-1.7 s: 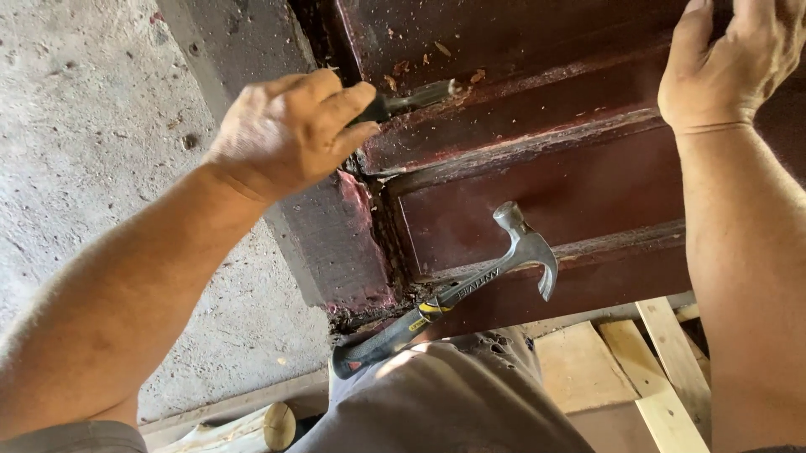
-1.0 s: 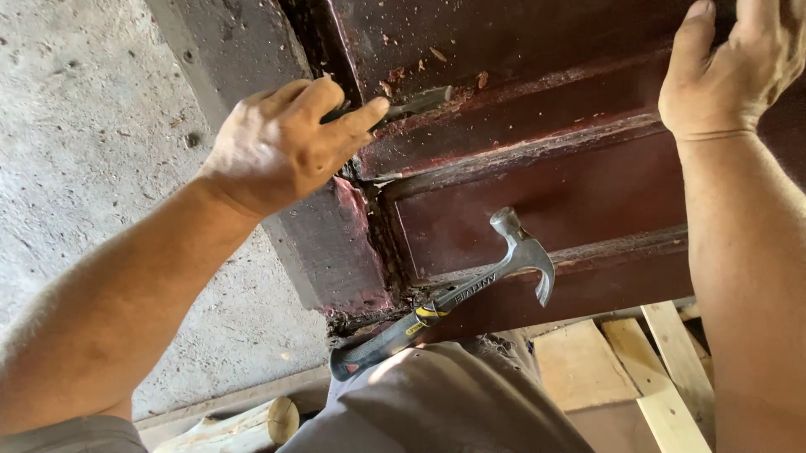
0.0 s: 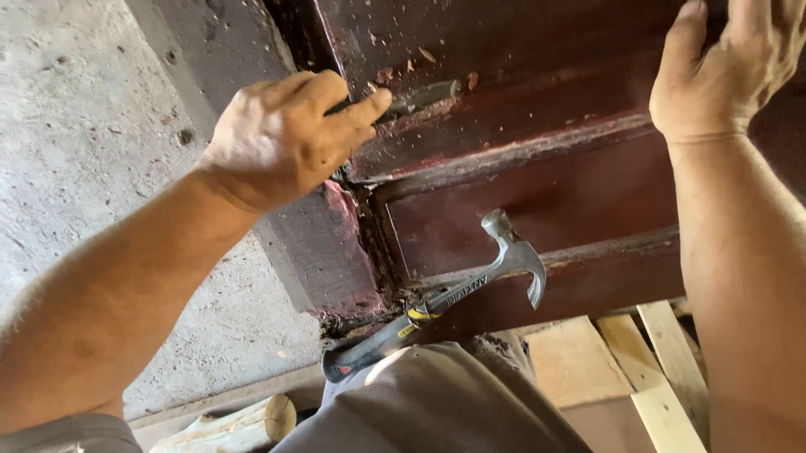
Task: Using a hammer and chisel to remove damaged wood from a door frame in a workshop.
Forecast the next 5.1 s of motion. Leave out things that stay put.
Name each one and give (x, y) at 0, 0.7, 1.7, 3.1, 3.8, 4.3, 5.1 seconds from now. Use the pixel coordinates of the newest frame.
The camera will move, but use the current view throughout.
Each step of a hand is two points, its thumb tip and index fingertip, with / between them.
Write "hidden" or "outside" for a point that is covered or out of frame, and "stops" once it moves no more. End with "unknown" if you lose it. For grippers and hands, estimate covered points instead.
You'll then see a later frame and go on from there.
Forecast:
chisel with black handle: (360, 111) (351, 118) (467, 297) outside outside outside outside
left hand: (372, 117)/(392, 91) (359, 113)/(378, 89) (485, 314)/(477, 306) (720, 152)/(710, 113) stops
right hand: (692, 11)/outside (695, 12)/outside (733, 13)/(732, 4) outside outside outside outside

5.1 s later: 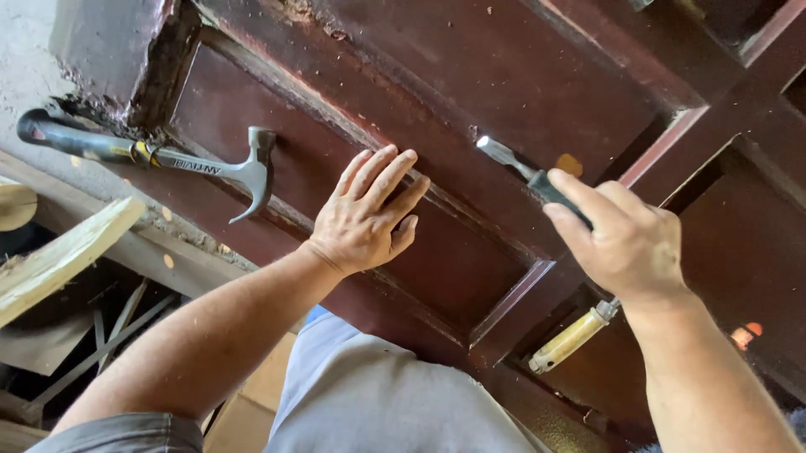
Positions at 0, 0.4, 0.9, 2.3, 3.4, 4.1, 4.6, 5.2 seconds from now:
chisel with black handle: (543, 184) (546, 186) (540, 182) (558, 193) (535, 177) (556, 196) (561, 191) (554, 184)
left hand: (414, 216)/(427, 181) (414, 216)/(424, 180) (415, 218)/(425, 180) (575, 204)/(596, 177) (558, 181)/(592, 147) (561, 184)/(577, 177) (564, 183)/(575, 177) (571, 190)/(582, 181)
right hand: (551, 207)/(559, 178) (578, 199)/(552, 203) (581, 193)/(546, 195) (705, 166)/(684, 151) (598, 165)/(595, 163) (589, 228)/(597, 202) (580, 216)/(605, 198) (699, 201)/(663, 201)

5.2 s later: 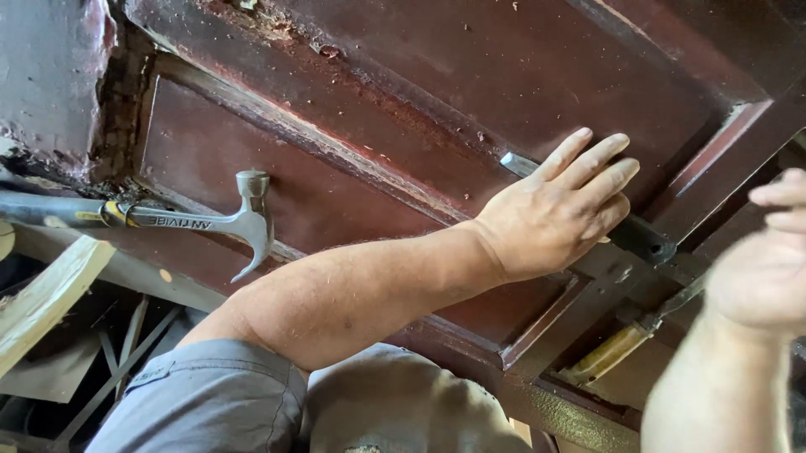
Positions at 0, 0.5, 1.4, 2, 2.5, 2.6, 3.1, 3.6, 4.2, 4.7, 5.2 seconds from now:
steel claw hammer with black and yellow grip: (144, 218) (144, 218) (144, 218) (144, 218) (144, 218) (144, 218) (144, 218) (152, 213) (89, 234) outside outside
chisel with black handle: (589, 209) (584, 203) (558, 187) (560, 189) (583, 306) (568, 407) (260, 409) (84, 186) (116, 74) outside outside
left hand: (613, 219)/(621, 204) (608, 229)/(626, 198) (605, 216)/(634, 190) (611, 220)/(630, 200) (575, 325)/(627, 301) (547, 397)/(598, 369) (206, 299)/(203, 263) (125, 239)/(107, 196) (33, 254)/(48, 223) outside outside
right hand: (768, 230)/(716, 220) (749, 207)/(673, 205) (715, 201)/(635, 190) (603, 213)/(627, 206) (586, 363)/(630, 313) (550, 412)/(597, 370) (215, 445)/(202, 418) (47, 209)/(13, 212) (32, 97)/(26, 59) outside outside

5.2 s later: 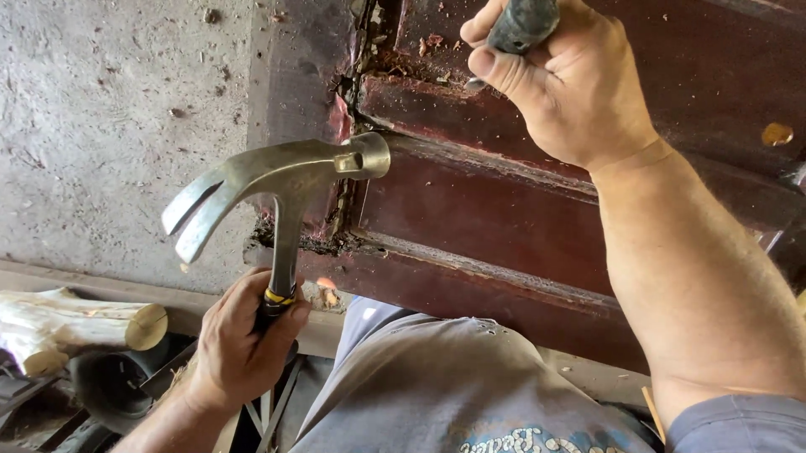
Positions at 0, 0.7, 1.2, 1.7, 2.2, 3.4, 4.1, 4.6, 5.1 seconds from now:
steel claw hammer with black and yellow grip: (286, 245) (305, 238) (312, 213) (375, 164) (396, 168) (327, 231) (398, 137) (419, 157) (314, 236)
chisel with black handle: (510, 38) (481, 50) (475, 47) (491, 66) (499, 96) (526, 57) (526, 64) (491, 121) (461, 170)
left hand: (299, 308)/(293, 283) (300, 299)/(294, 277) (306, 278)/(291, 258) (344, 243)/(326, 204) (354, 252)/(341, 222) (325, 299)/(318, 271) (360, 238)/(340, 201) (370, 246)/(361, 209) (325, 301)/(319, 272)
right hand: (472, 50)/(473, 36) (447, 59)/(452, 50) (440, 59)/(451, 44) (453, 74)/(476, 80) (450, 109)/(456, 101) (491, 64)/(503, 52) (487, 83)/(510, 79) (488, 76)/(486, 75) (432, 216)/(433, 195)

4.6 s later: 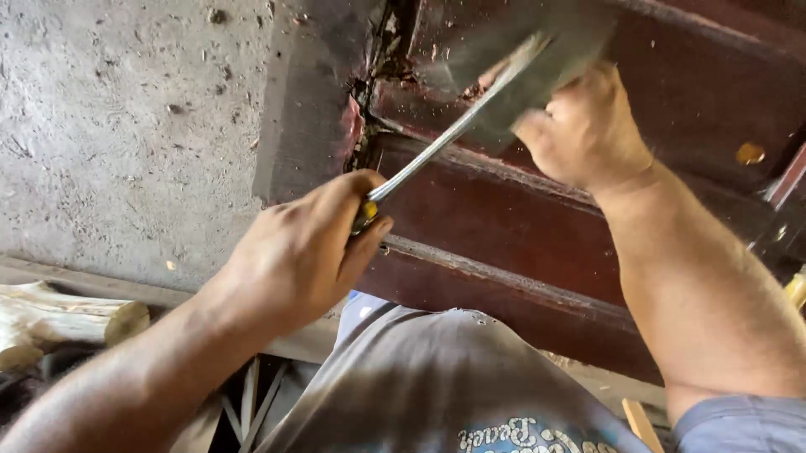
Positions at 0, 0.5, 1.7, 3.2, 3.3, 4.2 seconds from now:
steel claw hammer with black and yellow grip: (428, 154) (322, 226) (327, 227) (355, 179) (332, 200) (326, 215)
chisel with black handle: (497, 124) (467, 168) (529, 59) (467, 163) (466, 168) (538, 79)
left hand: (382, 231)/(375, 197) (333, 287)/(328, 258) (329, 289)/(328, 266) (355, 253)/(349, 223) (343, 268)/(339, 242) (329, 280)/(329, 257)
right hand: (498, 81)/(496, 80) (438, 209)/(440, 190) (500, 67)/(506, 59) (485, 153)/(465, 152) (452, 193)/(438, 187) (512, 89)/(520, 67)

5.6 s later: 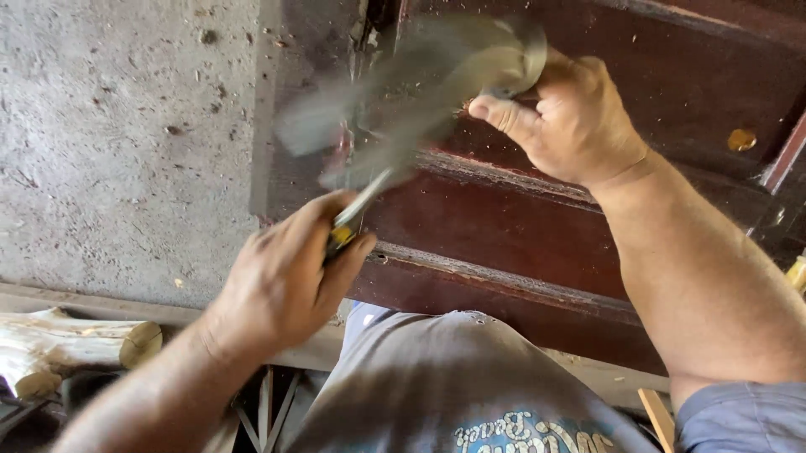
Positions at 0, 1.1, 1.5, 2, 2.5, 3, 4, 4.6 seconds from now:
steel claw hammer with black and yellow grip: (371, 191) (348, 224) (322, 241) (327, 235) (334, 230) (338, 228) (396, 156) (335, 242)
chisel with black handle: (506, 86) (460, 173) (547, 105) (516, 81) (512, 84) (512, 75) (504, 85) (486, 184)
left hand: (364, 250)/(352, 210) (350, 291)/(346, 258) (328, 305)/(327, 290) (334, 298)/(335, 265) (337, 294)/(338, 260) (338, 290)/(338, 262) (378, 239)/(367, 193) (341, 303)/(341, 276)
right hand: (476, 98)/(492, 79) (451, 191)/(432, 186) (520, 127)/(527, 89) (490, 99)/(498, 72) (485, 101)/(490, 80) (481, 91)/(490, 70) (472, 106)/(484, 90) (466, 205)/(465, 185)

